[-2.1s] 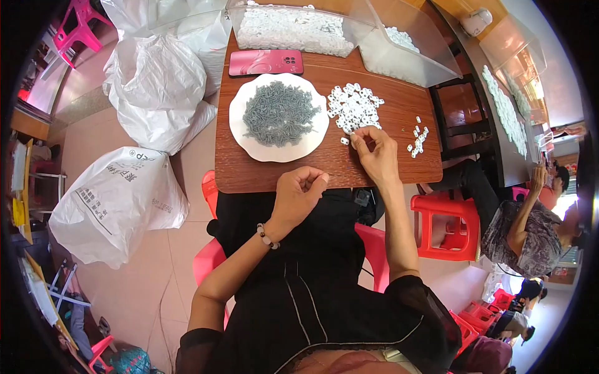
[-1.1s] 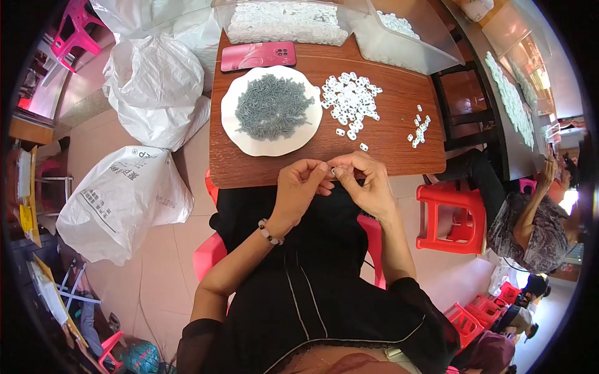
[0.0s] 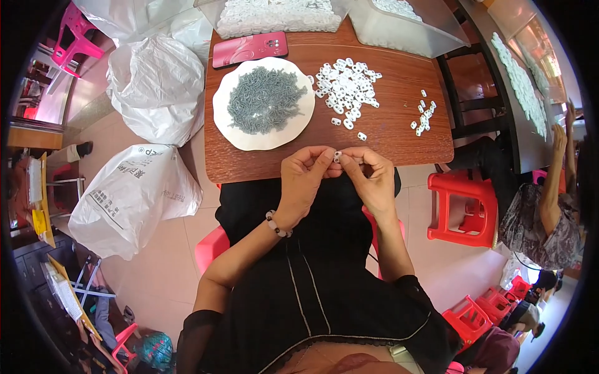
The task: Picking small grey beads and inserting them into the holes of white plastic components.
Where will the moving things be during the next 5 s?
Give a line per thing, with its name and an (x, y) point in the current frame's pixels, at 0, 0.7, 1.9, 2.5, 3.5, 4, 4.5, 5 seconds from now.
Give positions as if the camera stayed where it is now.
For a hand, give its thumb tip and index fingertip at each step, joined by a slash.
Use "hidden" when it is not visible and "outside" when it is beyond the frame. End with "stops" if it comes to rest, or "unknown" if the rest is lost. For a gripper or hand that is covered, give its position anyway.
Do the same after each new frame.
white plastic two-hole insert: (338, 156) (343, 153) (358, 150) (355, 157) (352, 156) (352, 152) (351, 155) (351, 157)
left hand: (329, 152)/(334, 151) (337, 153)/(340, 150) (345, 152)/(349, 154) (347, 158)/(349, 160) (347, 156)/(346, 160) (344, 149)/(349, 158) (346, 154)/(345, 159) (345, 157)/(345, 160)
right hand: (344, 159)/(342, 156) (349, 157)/(348, 155) (364, 151)/(362, 153) (359, 158)/(359, 160) (355, 157)/(354, 160) (357, 152)/(353, 155) (355, 155)/(353, 158) (354, 158)/(354, 161)

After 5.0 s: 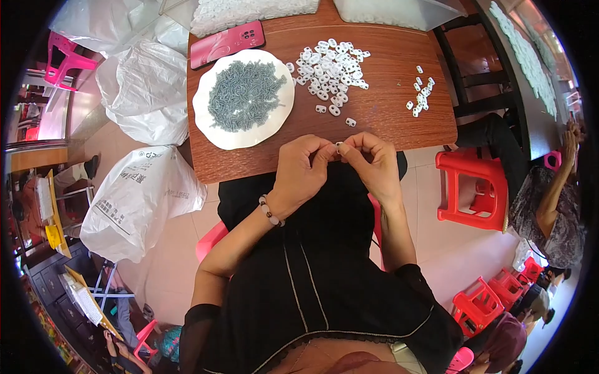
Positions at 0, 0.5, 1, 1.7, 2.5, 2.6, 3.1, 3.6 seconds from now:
white plastic two-hole insert: (339, 147) (342, 136) (344, 136) (341, 140) (352, 133) (355, 131) (364, 133) (363, 134)
small grey bead: hidden hidden (337, 136) (340, 134) (344, 133) (348, 130) (357, 131) (356, 134)
left hand: (332, 147)/(333, 150) (330, 130)/(340, 142) (330, 133)/(335, 137) (333, 138)/(336, 140) (325, 137)/(330, 136) (319, 136)/(324, 134) (316, 105)/(319, 93) (320, 94)/(318, 91)
right hand: (343, 148)/(342, 150) (348, 136)/(343, 139) (348, 136)/(345, 140) (345, 139)/(343, 143) (355, 133)/(352, 137) (360, 132)/(356, 136) (371, 133)/(365, 137) (369, 136)/(363, 139)

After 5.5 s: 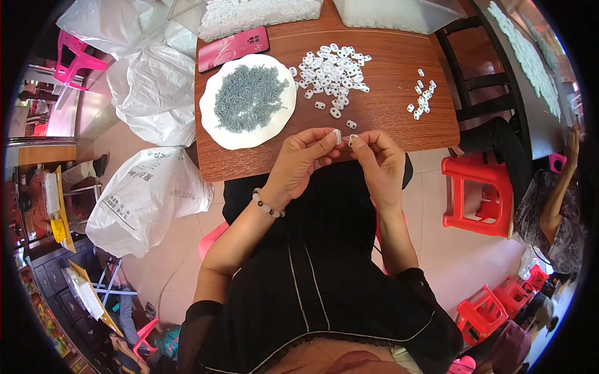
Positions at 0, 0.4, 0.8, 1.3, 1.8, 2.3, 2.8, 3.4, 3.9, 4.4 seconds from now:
white plastic two-hole insert: (353, 140) (353, 140) (351, 140) (350, 142) (347, 144) (352, 146) (353, 148) (352, 151) (358, 163) (359, 166)
white plastic two-hole shell: (337, 137) (338, 137) (337, 137) (338, 139) (338, 141) (344, 145) (346, 147) (345, 147) (353, 158) (355, 161)
left hand: (331, 136)/(338, 135) (332, 137)/(337, 134) (331, 136)/(337, 135) (333, 138)/(337, 135) (338, 143)/(339, 137) (340, 147)/(344, 142) (343, 148)/(346, 145) (341, 149)/(345, 145) (347, 156)/(352, 157) (348, 162)/(353, 164)
right hand: (356, 139)/(355, 144) (355, 140)/(356, 145) (354, 141)/(355, 144) (353, 141)/(354, 146) (349, 143)/(351, 147) (355, 148)/(355, 151) (356, 150)/(356, 154) (354, 155)/(355, 155) (358, 167)/(360, 154) (358, 173)/(346, 145)

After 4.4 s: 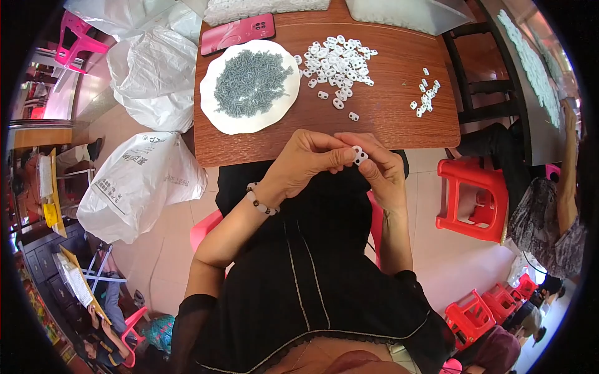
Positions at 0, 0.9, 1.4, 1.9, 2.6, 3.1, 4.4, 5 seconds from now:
white plastic two-hole insert: (361, 157) (382, 136) (397, 131) (394, 135) (393, 135) (387, 129) (382, 132) (381, 137)
white plastic two-hole shell: (358, 151) (380, 130) (395, 125) (394, 130) (391, 130) (385, 123) (380, 127) (380, 131)
left hand: (350, 152)/(354, 155) (370, 123)/(374, 137) (385, 119)/(386, 138) (387, 125)/(385, 142) (384, 125)/(386, 140) (377, 121)/(384, 124) (373, 125)/(378, 135) (373, 125)/(376, 140)
right hand: (360, 164)/(348, 135) (387, 142)/(367, 122) (397, 137)/(387, 113) (392, 141)/(384, 116) (392, 142)/(381, 116) (392, 135)/(395, 126) (381, 138)/(383, 142) (378, 140)/(383, 136)

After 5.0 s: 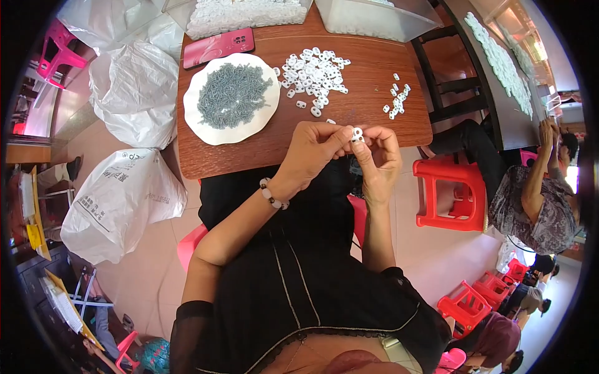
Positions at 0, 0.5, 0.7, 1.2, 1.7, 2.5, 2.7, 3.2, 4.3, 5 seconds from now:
white plastic two-hole insert: (358, 138) (362, 147) (363, 150) (363, 155) (356, 146) (352, 134) (360, 125) hidden hidden hidden
white plastic two-hole shell: (357, 134) (361, 143) (363, 145) (362, 151) (356, 144) (352, 131) (359, 123) hidden hidden hidden
left hand: (350, 128)/(353, 142) (355, 140)/(358, 151) (356, 143)/(361, 152) (356, 151)/(360, 159) (347, 147)/(353, 155) (342, 130)/(348, 141) (339, 125)/(346, 144) (331, 131)/(330, 149) (304, 136)/(310, 142) (307, 137)/(311, 141)
right hand: (356, 142)/(360, 138) (363, 150)/(351, 130) (365, 153)/(351, 135) (364, 160)/(348, 142) (361, 149)/(342, 139) (357, 137)/(342, 119) (363, 127)/(352, 112) outside (322, 112)/(320, 102) (322, 114)/(320, 103)

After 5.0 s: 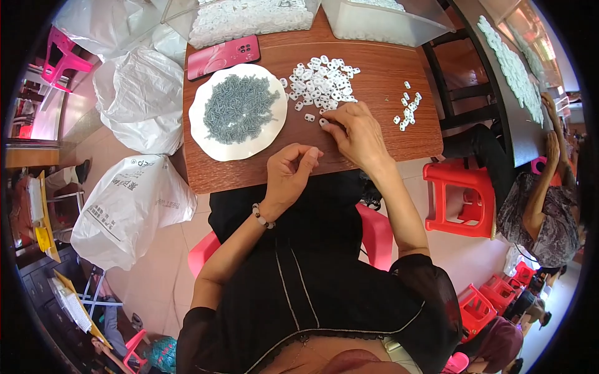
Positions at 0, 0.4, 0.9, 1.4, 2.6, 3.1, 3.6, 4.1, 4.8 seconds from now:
white plastic two-hole insert: (340, 136) (340, 136) (339, 139) (341, 138) hidden hidden hidden hidden (337, 154)
left hand: (316, 152)/(320, 156) (314, 152)/(319, 157) (317, 151)/(321, 156) (308, 149)/(310, 147) (270, 116)/(270, 114) (311, 151)/(309, 143) (308, 154)/(315, 157) (319, 150)/(323, 150) (324, 153)/(327, 155)
right hand: (331, 126)/(329, 115) (351, 111)/(351, 106) (345, 138)/(347, 133) (345, 140)/(348, 135) (327, 133)/(324, 125) (321, 156)/(321, 152) (330, 160)/(332, 156) (340, 155)/(338, 141) (341, 154)/(337, 152)

